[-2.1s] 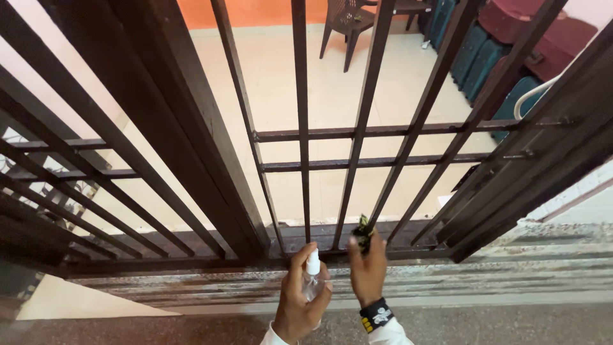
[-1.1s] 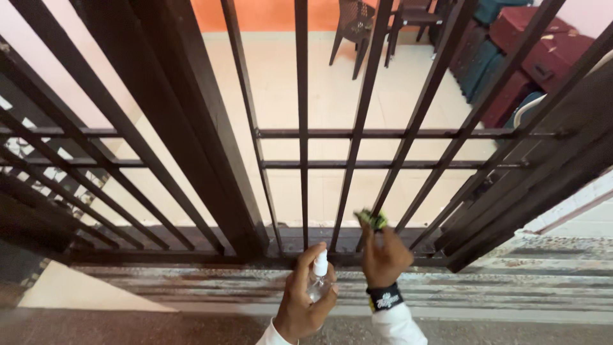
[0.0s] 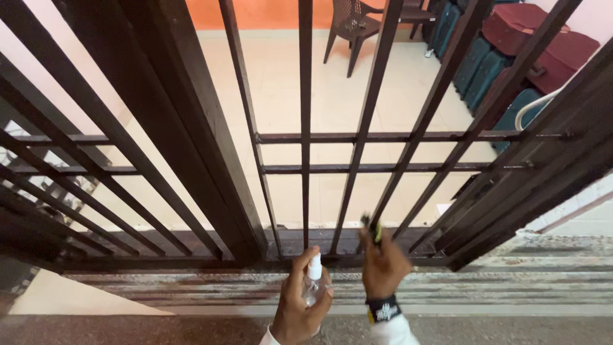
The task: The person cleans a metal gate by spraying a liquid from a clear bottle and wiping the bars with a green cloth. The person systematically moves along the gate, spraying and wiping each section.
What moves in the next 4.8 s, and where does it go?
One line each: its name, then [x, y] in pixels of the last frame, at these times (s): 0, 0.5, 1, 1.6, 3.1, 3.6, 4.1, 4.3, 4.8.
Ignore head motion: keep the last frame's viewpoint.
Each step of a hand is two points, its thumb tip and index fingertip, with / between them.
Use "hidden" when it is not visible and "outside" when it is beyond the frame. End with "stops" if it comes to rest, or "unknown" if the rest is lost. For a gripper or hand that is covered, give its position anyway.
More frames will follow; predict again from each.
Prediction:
clear spray bottle with white nozzle: [313, 282] [315, 281] [314, 278] [310, 278] [299, 235] [308, 232] stops
green and dark patterned cloth: [372, 228] [364, 238] [369, 240] [384, 234] [375, 218] [375, 221] [385, 204] [363, 249] [423, 200]
left hand: [330, 288]/[317, 246] [332, 292]/[320, 249] [331, 290]/[317, 247] [327, 284]/[313, 243] [310, 233]/[294, 197] [320, 234]/[309, 201] stops
right hand: [365, 227]/[376, 217] [356, 237]/[366, 232] [364, 240]/[370, 233] [378, 234]/[389, 226] [373, 228]/[373, 214] [367, 224]/[372, 215] [379, 207]/[383, 203] [368, 262]/[367, 248] [416, 205]/[425, 199]

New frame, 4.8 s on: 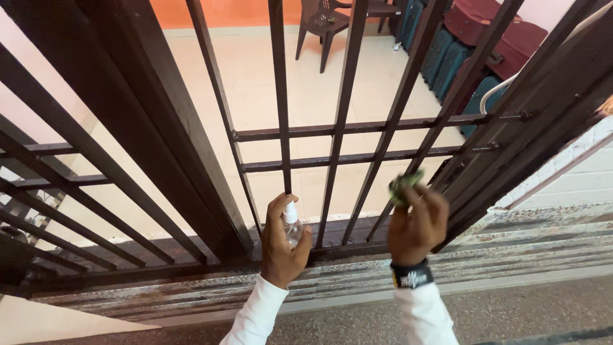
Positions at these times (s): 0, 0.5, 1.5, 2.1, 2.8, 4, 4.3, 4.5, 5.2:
green and dark patterned cloth: [404, 187] [425, 175] [408, 183] [415, 181] [419, 170] [465, 142] [427, 196] [414, 216] [397, 235]
right hand: [398, 192]/[406, 185] [417, 186]/[422, 179] [404, 188]/[407, 184] [406, 197]/[414, 182] [408, 187]/[414, 171] [451, 157]/[459, 141] [417, 208]/[423, 195] [406, 229]/[410, 216] [391, 250]/[393, 237]

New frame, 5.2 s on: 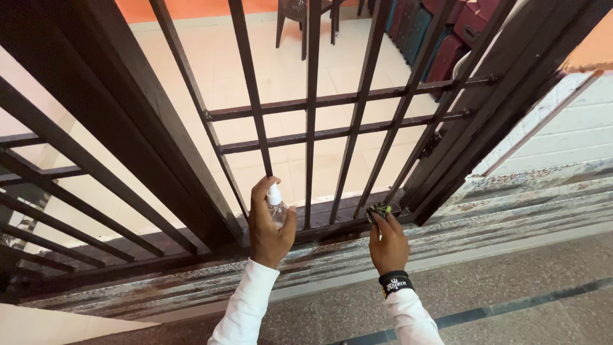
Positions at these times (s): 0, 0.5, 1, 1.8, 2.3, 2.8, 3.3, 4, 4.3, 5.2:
clear spray bottle with white nozzle: [277, 208] [277, 208] [276, 210] [276, 210] [275, 209] [277, 212] [264, 220] [274, 218] stops
green and dark patterned cloth: [379, 211] [391, 204] [491, 95] [216, 122] [397, 93] [493, 79] [255, 118] [512, 78] [399, 93] [519, 75]
left hand: [291, 208]/[273, 179] [290, 207]/[273, 180] [289, 208]/[273, 182] [294, 209]/[277, 181] [286, 208]/[271, 182] [289, 210]/[274, 183] [280, 219]/[253, 190] [292, 216]/[264, 187] [292, 218]/[264, 188] [294, 220]/[269, 190]
right hand: [375, 225]/[376, 213] [377, 217]/[385, 203] [484, 106]/[510, 102] [233, 153]/[221, 132] [399, 116]/[407, 102] [492, 102]/[499, 88] [253, 156]/[249, 131] [520, 94]/[522, 89] [386, 113]/[395, 109] [514, 100]/[518, 94]

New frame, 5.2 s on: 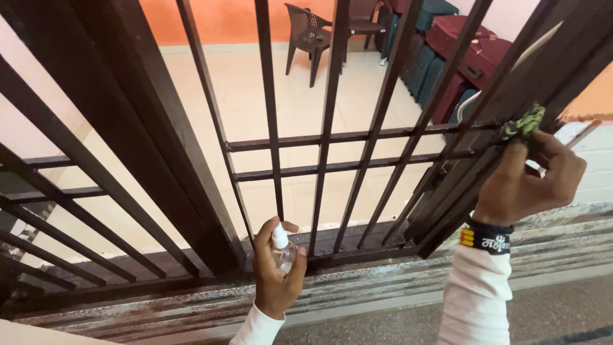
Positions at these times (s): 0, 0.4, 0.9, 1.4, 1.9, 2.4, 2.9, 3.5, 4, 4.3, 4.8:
clear spray bottle with white nozzle: [283, 250] [290, 254] [288, 254] [334, 263] [342, 285] [360, 272] [371, 271] [456, 276] [434, 246] [436, 244] [475, 266]
green and dark patterned cloth: [523, 124] [317, 187] [283, 216] [262, 219] [244, 207] [276, 163] [269, 165] [440, 146] [251, 169] [273, 171] [474, 158]
left hand: [300, 250]/[278, 219] [306, 257]/[284, 220] [305, 262]/[277, 214] [272, 235]/[247, 206] [253, 213]/[233, 194] [282, 169]/[277, 152] [282, 167]/[268, 156] [452, 163]/[460, 147] [256, 177]/[249, 171] [293, 179]/[288, 174] [480, 177]/[482, 169]
right hand: [519, 146]/[522, 141] [324, 204]/[330, 193] [309, 276]/[300, 235] [343, 274]/[336, 244] [360, 281]/[331, 261] [376, 261]/[348, 250] [387, 263]/[359, 252] [478, 282]/[445, 259] [443, 243]/[424, 218] [455, 238]/[430, 214] [492, 267]/[472, 238]

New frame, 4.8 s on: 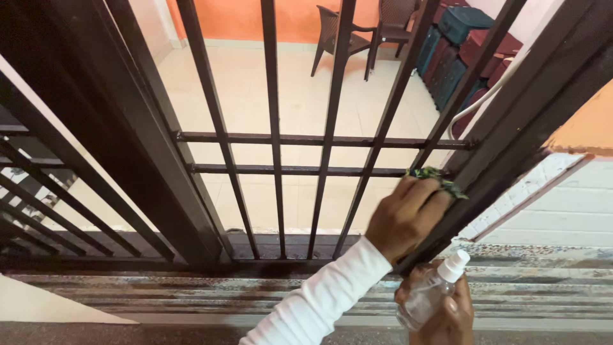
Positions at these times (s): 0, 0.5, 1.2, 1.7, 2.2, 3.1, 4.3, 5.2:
clear spray bottle with white nozzle: [430, 292] [380, 278] [429, 308] [367, 287] [379, 301] [365, 296] [335, 296] [345, 300]
green and dark patterned cloth: [436, 179] [196, 180] [433, 179] [224, 175] [372, 169] [195, 150] [195, 157] [309, 167]
left hand: [440, 200]/[441, 192] [205, 193]/[197, 189] [438, 197]/[440, 192] [227, 185]/[217, 171] [369, 185]/[375, 181] [198, 166]/[192, 157] [197, 172]/[184, 161] [295, 178]/[294, 171]
right hand: [445, 296]/[435, 263] [390, 276]/[381, 252] [441, 313]/[435, 279] [376, 288]/[370, 262] [389, 301]/[384, 274] [371, 295]/[370, 268] [338, 298]/[335, 273] [348, 305]/[347, 280]

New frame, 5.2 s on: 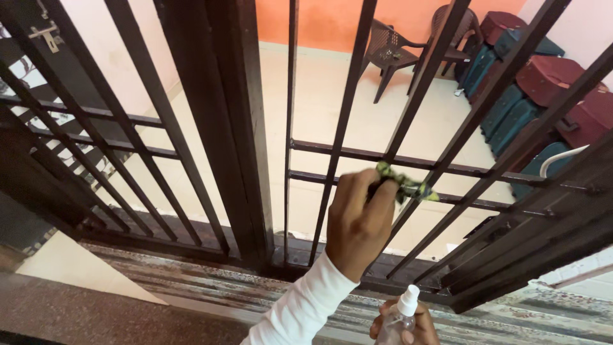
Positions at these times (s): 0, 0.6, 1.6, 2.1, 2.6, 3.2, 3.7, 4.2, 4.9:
clear spray bottle with white nozzle: [398, 321] [429, 318] [447, 296] [441, 278] [452, 294] [445, 316] [426, 325] [427, 326] [420, 326]
green and dark patterned cloth: [402, 183] [400, 179] [389, 180] [359, 246] [360, 256] [375, 204] [429, 158] [455, 155] [435, 196]
left hand: [384, 192]/[388, 185] [384, 201]/[387, 184] [386, 202]/[387, 186] [355, 253]/[352, 244] [352, 267]/[351, 255] [373, 215]/[371, 202] [412, 176]/[420, 162] [438, 178]/[446, 161] [425, 207]/[435, 193]
right hand: [403, 328]/[400, 301] [462, 305]/[450, 257] [464, 285]/[485, 253] [461, 265]/[481, 248] [482, 284]/[504, 279] [465, 306]/[496, 292] [439, 314]/[472, 295] [435, 315]/[465, 296] [425, 312]/[452, 291]

